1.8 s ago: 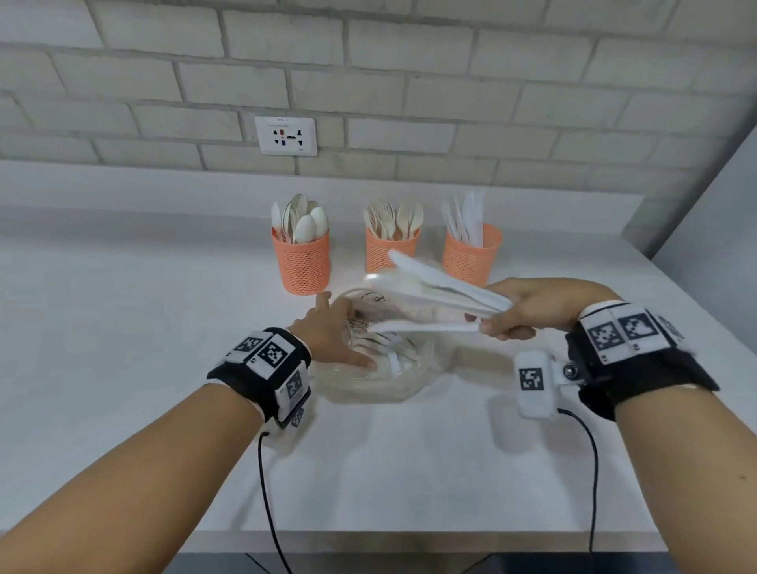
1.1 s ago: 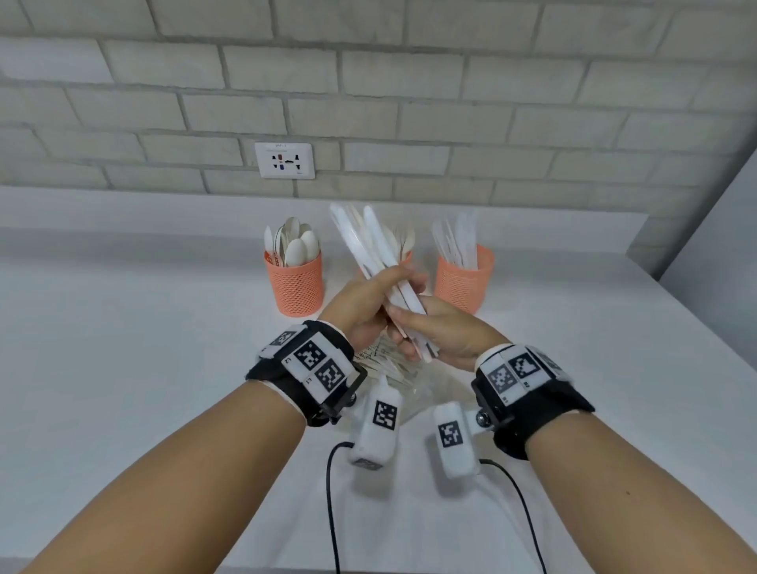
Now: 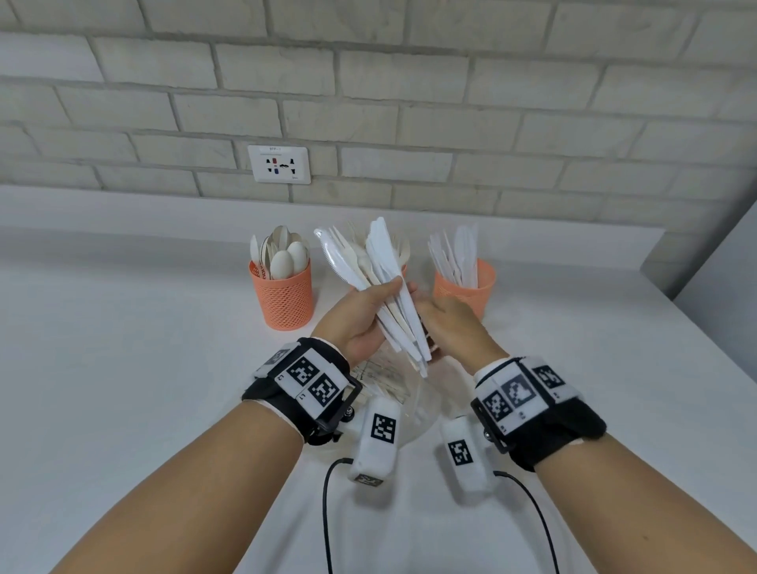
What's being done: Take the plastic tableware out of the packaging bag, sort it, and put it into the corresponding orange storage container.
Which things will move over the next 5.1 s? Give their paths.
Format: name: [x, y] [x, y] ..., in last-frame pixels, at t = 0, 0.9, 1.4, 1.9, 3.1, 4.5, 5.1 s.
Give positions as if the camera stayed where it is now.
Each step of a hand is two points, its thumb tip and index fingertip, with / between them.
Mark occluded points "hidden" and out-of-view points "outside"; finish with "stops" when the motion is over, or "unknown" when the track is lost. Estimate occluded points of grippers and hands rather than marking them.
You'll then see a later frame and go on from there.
bunch of mixed white plastic cutlery: [381, 290] [361, 283] [381, 277] [381, 282] [378, 290] [377, 293] [374, 284]
bunch of white plastic knives: hidden [439, 283] [488, 204] hidden hidden hidden hidden
pair of white plastic knives: hidden hidden hidden hidden [399, 253] [444, 230] [468, 237]
left hand: [402, 281]/[410, 281] [388, 278]/[395, 279] [409, 283]/[410, 274] [412, 274]/[411, 272] [398, 302]/[409, 263] [391, 306]/[381, 301] [387, 267]/[399, 282]
right hand: [406, 288]/[400, 322] [438, 261]/[428, 258] [483, 206]/[482, 189] [449, 224]/[454, 195] [376, 281]/[390, 280] [441, 205]/[432, 204] [454, 228]/[455, 228]

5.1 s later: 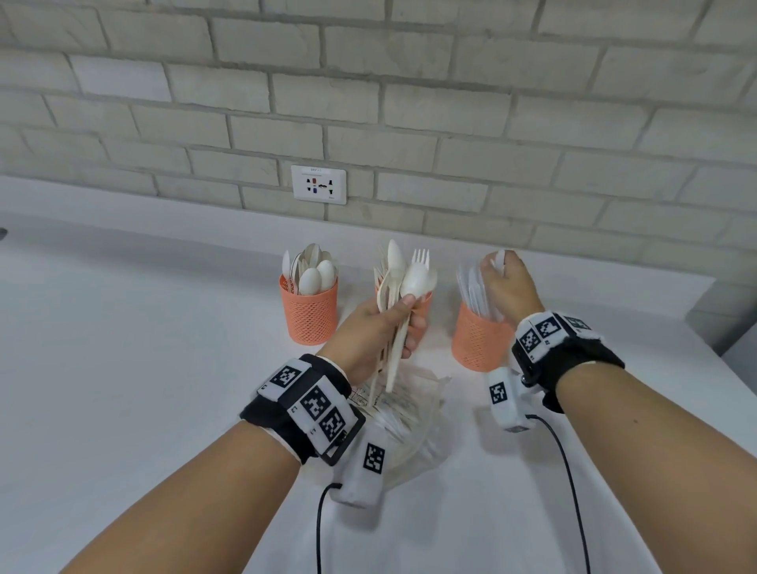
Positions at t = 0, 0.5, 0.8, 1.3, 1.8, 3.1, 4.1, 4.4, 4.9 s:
bunch of mixed white plastic cutlery: [397, 310] [389, 305] [379, 314] [356, 299] [355, 295] [339, 290] [323, 276] [336, 275] [323, 237]
bunch of white plastic forks: hidden hidden hidden [378, 271] [401, 302] [411, 277] hidden hidden hidden
left hand: [412, 295]/[423, 311] [415, 295]/[418, 306] [394, 292]/[412, 315] [372, 300]/[385, 282] [384, 303]/[390, 297] [353, 278]/[362, 283] [340, 266]/[348, 271] [345, 274]/[347, 284] [306, 279]/[261, 229]
right hand: [483, 260]/[484, 259] [407, 245]/[400, 264] [392, 262]/[386, 282] [333, 275]/[354, 285] [379, 253]/[381, 269] [409, 235]/[402, 240] [334, 229]/[334, 226] [350, 232]/[341, 249] [347, 207]/[341, 191]

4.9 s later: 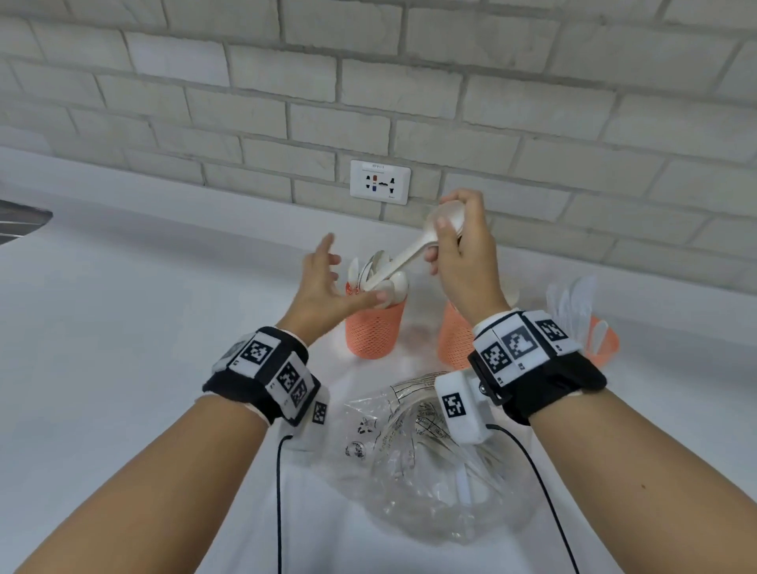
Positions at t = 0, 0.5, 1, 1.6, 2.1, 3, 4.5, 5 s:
clear plastic packaging bag: [428, 462] [428, 462] [428, 462] [458, 461] [463, 466] [468, 442] [514, 464] [514, 464]
bunch of mixed white plastic cutlery: [412, 250] [369, 285] [393, 295] hidden hidden hidden hidden hidden
bunch of mixed white plastic cutlery: hidden hidden hidden [459, 432] [460, 429] [498, 456] [482, 354] [492, 361]
left hand: [385, 294]/[334, 234] [402, 315]/[348, 251] [374, 286]/[343, 260] [414, 418]/[443, 391] [435, 432]/[485, 384] [442, 461]/[438, 365] [520, 337]/[538, 335] [520, 354]/[532, 357]
right hand: [444, 218]/[438, 199] [383, 274]/[365, 249] [410, 283]/[405, 287] [483, 468]/[476, 437] [456, 477]/[475, 459] [498, 490]/[501, 490] [519, 347]/[508, 332] [535, 352]/[523, 349]

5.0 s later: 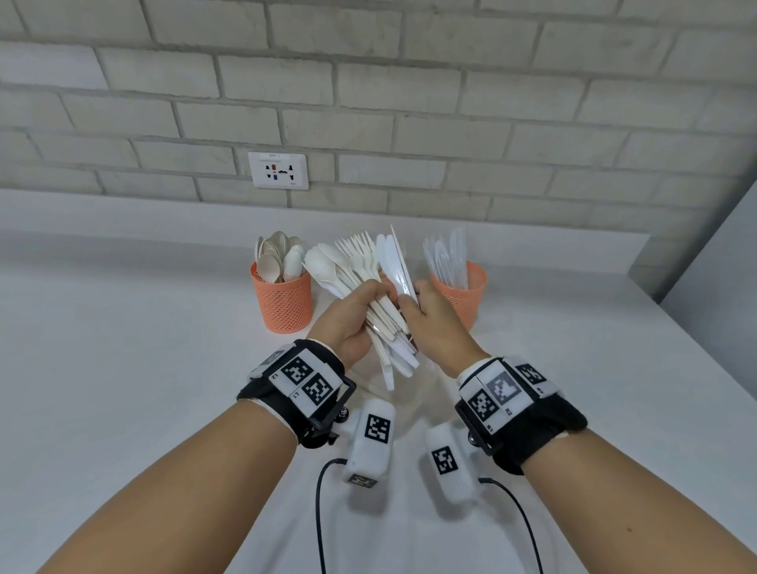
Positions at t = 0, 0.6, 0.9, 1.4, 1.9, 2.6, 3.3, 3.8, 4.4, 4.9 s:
bunch of mixed white plastic cutlery: [367, 302] [372, 289] [369, 287] [362, 267] [370, 268] [353, 270] [346, 277] [342, 280] [329, 280] [326, 284]
bunch of white plastic knives: [400, 275] [488, 205] [463, 255] hidden hidden hidden hidden hidden hidden hidden
bunch of white plastic knives: hidden hidden hidden hidden hidden hidden [397, 268] [410, 290] [456, 288] [458, 281]
left hand: [391, 293]/[395, 292] [395, 265]/[395, 272] [390, 266]/[395, 264] [383, 246]/[401, 256] [384, 254]/[395, 260] [373, 259]/[393, 260] [369, 268]/[371, 271] [361, 264]/[359, 272] [338, 263]/[336, 266] [341, 270]/[340, 274]
right hand: [401, 288]/[397, 290] [483, 222]/[475, 216] [460, 249]/[449, 263] [377, 310]/[370, 271] [359, 301]/[345, 290] [369, 263]/[368, 267] [372, 295]/[394, 302] [398, 315]/[407, 316] [428, 264]/[431, 283] [453, 260]/[449, 264]

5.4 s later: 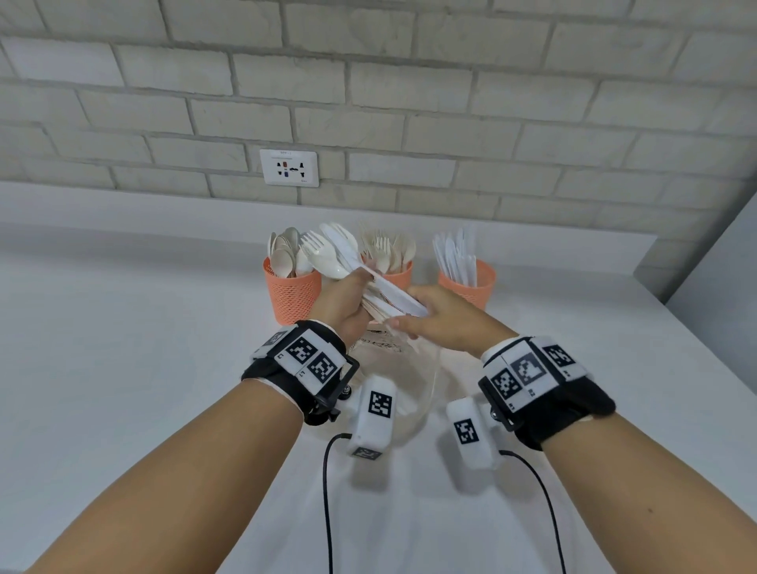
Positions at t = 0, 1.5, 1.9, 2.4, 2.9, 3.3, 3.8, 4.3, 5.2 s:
bunch of mixed white plastic cutlery: [357, 272] [399, 274] [393, 267] [406, 277] [413, 285] [412, 286] [408, 283] [410, 277] [397, 279]
bunch of white plastic knives: hidden [455, 290] [457, 297] [491, 203] [472, 230] hidden hidden hidden hidden
left hand: [373, 267]/[378, 261] [424, 274]/[427, 262] [410, 262]/[411, 259] [421, 254]/[423, 265] [436, 268]/[437, 274] [428, 258]/[438, 260] [408, 248]/[431, 259] [424, 261]/[437, 259] [415, 263]/[420, 262]
right hand: [387, 320]/[384, 312] [438, 302]/[429, 299] [450, 311]/[438, 313] [491, 232]/[481, 230] [465, 222]/[461, 225] [458, 208]/[467, 200] [409, 279]/[414, 280] [428, 258]/[433, 272] [474, 214]/[469, 199]

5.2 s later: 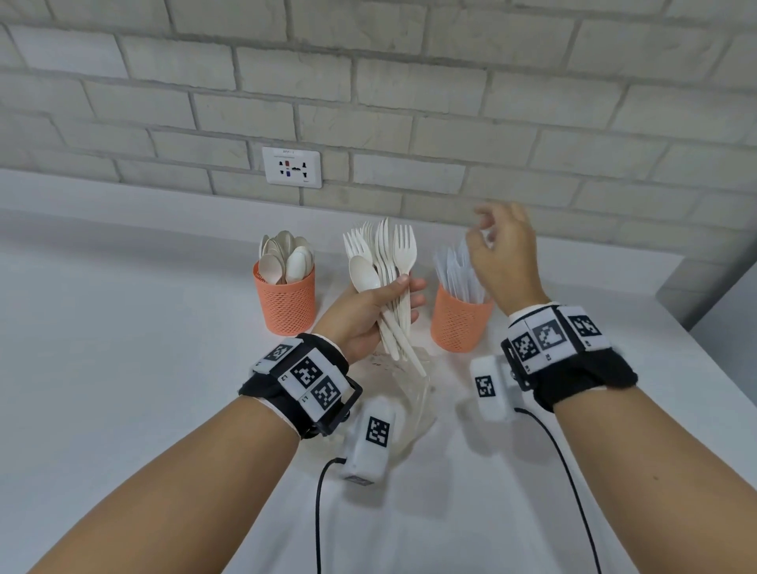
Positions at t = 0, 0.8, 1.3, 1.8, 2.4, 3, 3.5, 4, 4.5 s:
bunch of mixed white plastic cutlery: [388, 293] [358, 294] [361, 290] [358, 292] [335, 310] [318, 282] [317, 276] [313, 278] [322, 278]
bunch of white plastic forks: hidden [383, 254] [378, 265] [371, 264] [390, 265] [395, 229] [375, 251] [387, 223] [391, 246]
left hand: [407, 277]/[415, 276] [390, 295]/[394, 270] [369, 318]/[359, 286] [378, 314]/[363, 279] [355, 286]/[366, 295] [330, 259]/[329, 269] [331, 254]/[329, 266] [328, 258]/[325, 270] [336, 260]/[334, 268]
right hand: [475, 227]/[472, 211] [354, 260]/[363, 273] [353, 273]/[358, 276] [346, 267]/[345, 260] [382, 240]/[377, 247] [390, 218]/[397, 200] [372, 241]/[367, 240] [386, 195]/[394, 184] [379, 239]/[368, 241]

